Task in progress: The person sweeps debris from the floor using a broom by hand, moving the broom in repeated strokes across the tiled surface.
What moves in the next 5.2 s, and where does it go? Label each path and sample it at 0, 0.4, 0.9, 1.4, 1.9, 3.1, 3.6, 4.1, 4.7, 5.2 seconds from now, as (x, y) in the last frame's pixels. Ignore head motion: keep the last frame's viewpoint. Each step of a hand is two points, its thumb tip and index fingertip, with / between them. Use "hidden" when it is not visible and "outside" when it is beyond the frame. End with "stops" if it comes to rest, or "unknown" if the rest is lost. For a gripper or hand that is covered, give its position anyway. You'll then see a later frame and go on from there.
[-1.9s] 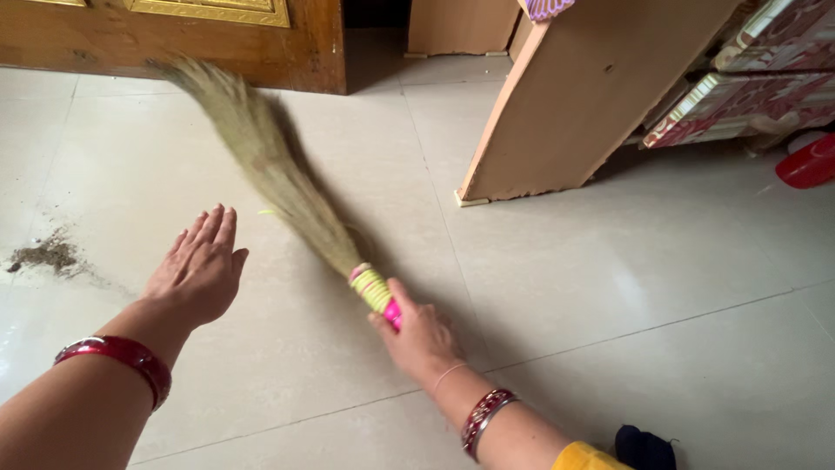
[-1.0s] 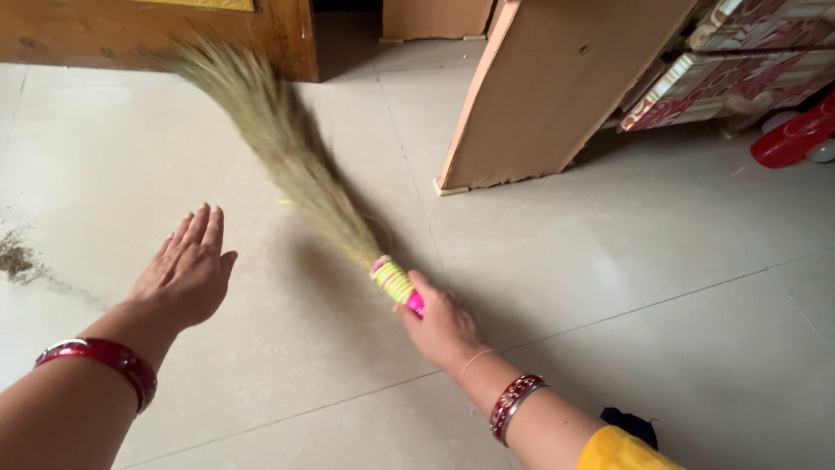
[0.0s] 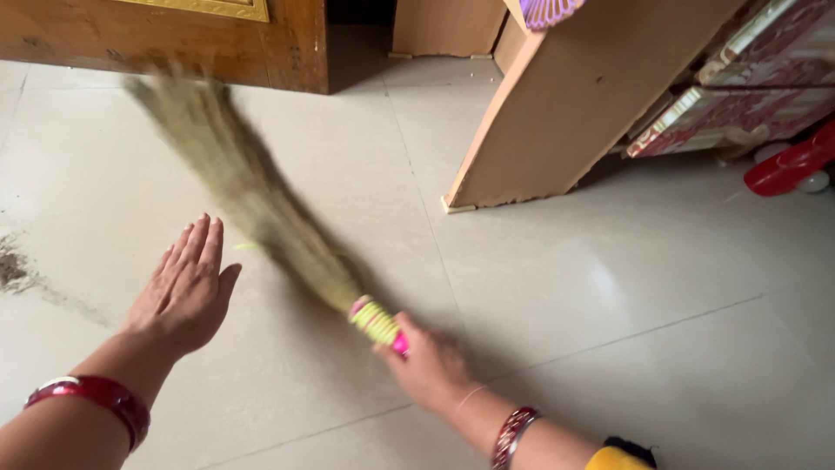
grass broom with pink handle: (326, 274) (122, 270) (161, 234) (153, 318) (235, 378) outside outside outside outside hidden
left hand: (234, 266)/(213, 221) (227, 259)/(188, 221) (164, 263)/(121, 211) (145, 336)/(117, 258) (240, 444)/(204, 387) outside outside outside unknown
right hand: (379, 346)/(398, 320) (265, 375)/(292, 363) (247, 297)/(280, 279) (274, 336)/(290, 307) (334, 352)/(334, 325) (181, 445)/(135, 410) outside outside outside unknown

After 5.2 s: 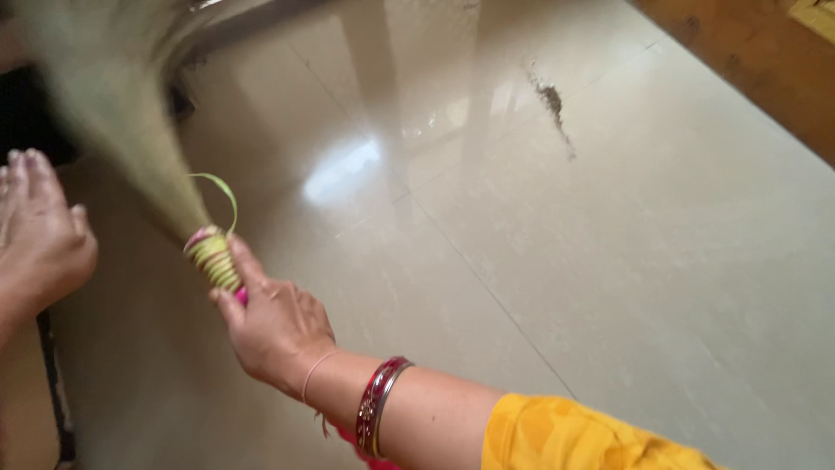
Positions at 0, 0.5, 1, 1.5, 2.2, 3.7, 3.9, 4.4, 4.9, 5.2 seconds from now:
grass broom with pink handle: (176, 209) (237, 211) (186, 221) (227, 220) (227, 216) (275, 204) (288, 186) (281, 227) (293, 258) (304, 264)
left hand: (84, 202)/(30, 151) (103, 216)/(67, 165) (104, 214)/(62, 161) (101, 222)/(63, 158) (100, 213)/(50, 154) (244, 197)/(220, 163) (235, 193)/(206, 157) (213, 189)/(172, 152) (228, 218)/(189, 178) (277, 202)/(254, 161)
right hand: (217, 293)/(238, 230) (278, 285)/(294, 236) (240, 306)/(250, 240) (260, 294)/(276, 248) (264, 281)/(278, 232) (308, 274)/(315, 223) (317, 252)/(329, 205) (325, 297)/(331, 249) (342, 337)/(344, 279) (357, 306)/(353, 263)

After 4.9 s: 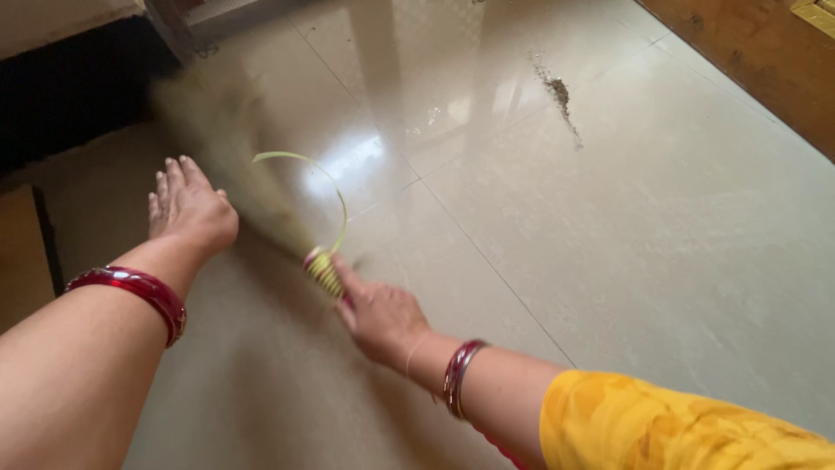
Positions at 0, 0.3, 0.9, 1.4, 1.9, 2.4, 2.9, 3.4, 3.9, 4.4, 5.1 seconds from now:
grass broom with pink handle: (287, 228) (298, 235) (314, 186) (321, 227) (322, 262) (360, 210) (348, 236) (349, 245) (368, 228) (329, 243) (398, 296)
left hand: (220, 193)/(180, 154) (268, 177)/(244, 137) (296, 174)/(268, 140) (296, 177)/(272, 147) (329, 180)/(303, 147) (331, 180)/(307, 145) (337, 167)/(312, 131) (323, 170)/(298, 136) (359, 222)/(341, 187) (405, 240)/(392, 205) (399, 245)/(386, 207)
right hand: (337, 304)/(336, 250) (350, 275)/(345, 235) (325, 255)/(340, 215) (361, 285)/(363, 242) (377, 320)/(360, 269) (410, 276)/(421, 257) (402, 293)/(416, 272) (408, 305)/(411, 262) (417, 276)/(409, 240) (392, 299)/(393, 288) (419, 330)/(424, 286)

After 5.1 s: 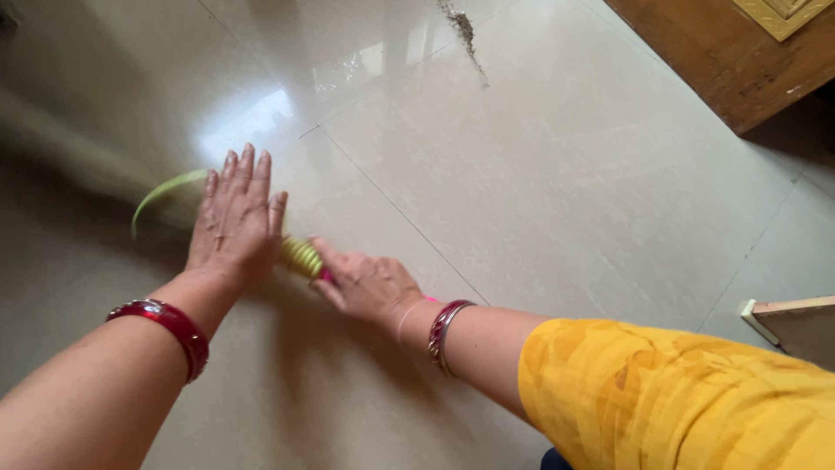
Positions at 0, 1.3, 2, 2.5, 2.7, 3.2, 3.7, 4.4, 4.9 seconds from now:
grass broom with pink handle: (287, 251) (398, 180) (346, 258) (436, 185) (456, 137) (446, 45) (495, 195) (504, 140) (416, 76)
left hand: (281, 194)/(261, 151) (400, 204)/(386, 155) (344, 260)/(293, 218) (426, 240)/(415, 196) (438, 199)/(428, 157) (423, 81)/(419, 25) (398, 160)/(401, 116) (414, 133)/(416, 85) (399, 132)/(403, 91)
right hand: (314, 284)/(316, 237) (458, 249)/(452, 198) (407, 300)/(379, 257) (487, 251)/(478, 200) (505, 206)/(499, 157) (425, 149)/(456, 124) (416, 195)/(445, 188) (447, 197)/(481, 197) (397, 147)/(417, 135)

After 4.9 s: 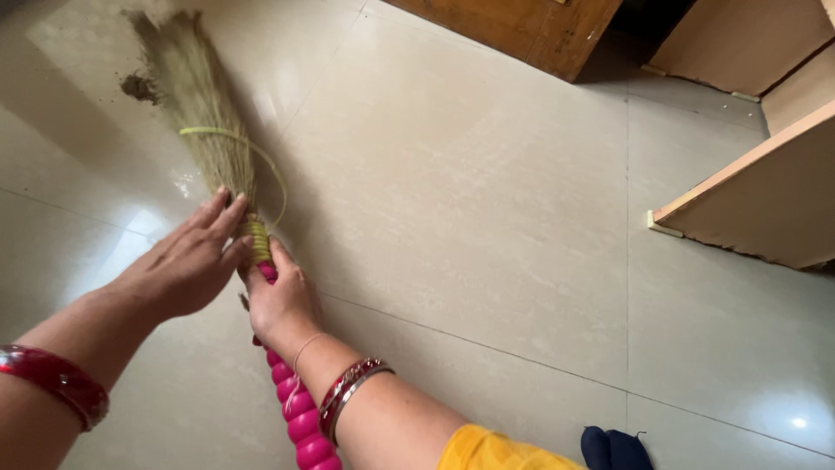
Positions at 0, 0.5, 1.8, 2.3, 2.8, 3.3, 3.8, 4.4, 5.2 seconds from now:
grass broom with pink handle: (235, 183) (295, 239) (243, 200) (252, 242) (341, 250) (245, 221) (397, 265) (336, 185) (310, 200)
left hand: (246, 240)/(237, 196) (216, 252)/(206, 213) (209, 260)/(197, 207) (177, 262)/(162, 209) (172, 254)/(156, 203) (168, 256)/(152, 202) (204, 274)/(191, 222) (225, 260)/(215, 213) (229, 261)/(220, 215)
right hand: (246, 259)/(268, 233) (275, 323)/(317, 292) (234, 288)/(263, 264) (230, 347)/(267, 326) (265, 336)/(298, 331) (216, 331)/(244, 321) (302, 332)/(330, 333) (295, 255)/(309, 270) (280, 265)/(295, 284)

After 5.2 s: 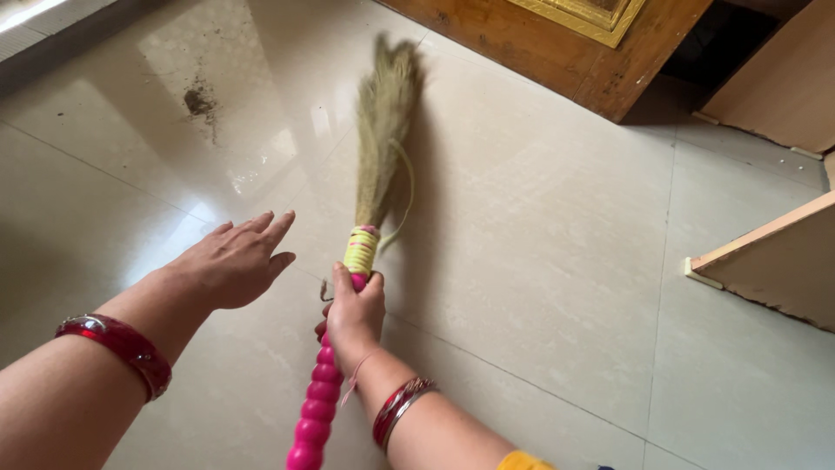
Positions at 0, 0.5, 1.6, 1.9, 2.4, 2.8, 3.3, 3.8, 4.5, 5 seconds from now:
grass broom with pink handle: (370, 204) (474, 242) (364, 173) (422, 168) (419, 177) (422, 179) (363, 184) (305, 159) (126, 200) (163, 247)
left hand: (292, 254)/(287, 210) (296, 250)/(292, 209) (318, 251)/(311, 204) (381, 236)/(373, 185) (311, 225)/(305, 177) (344, 188)/(347, 149) (334, 160)/(340, 111) (291, 175)/(315, 114) (158, 235)/(159, 210) (130, 211)/(140, 214)
right hand: (337, 263)/(347, 282) (403, 267)/(406, 289) (405, 231)/(412, 182) (441, 237)/(451, 194) (446, 240)/(451, 197) (441, 242)/(455, 201) (388, 247)/(400, 206) (336, 224)/(347, 167) (160, 238)/(180, 184) (220, 274)/(193, 235)

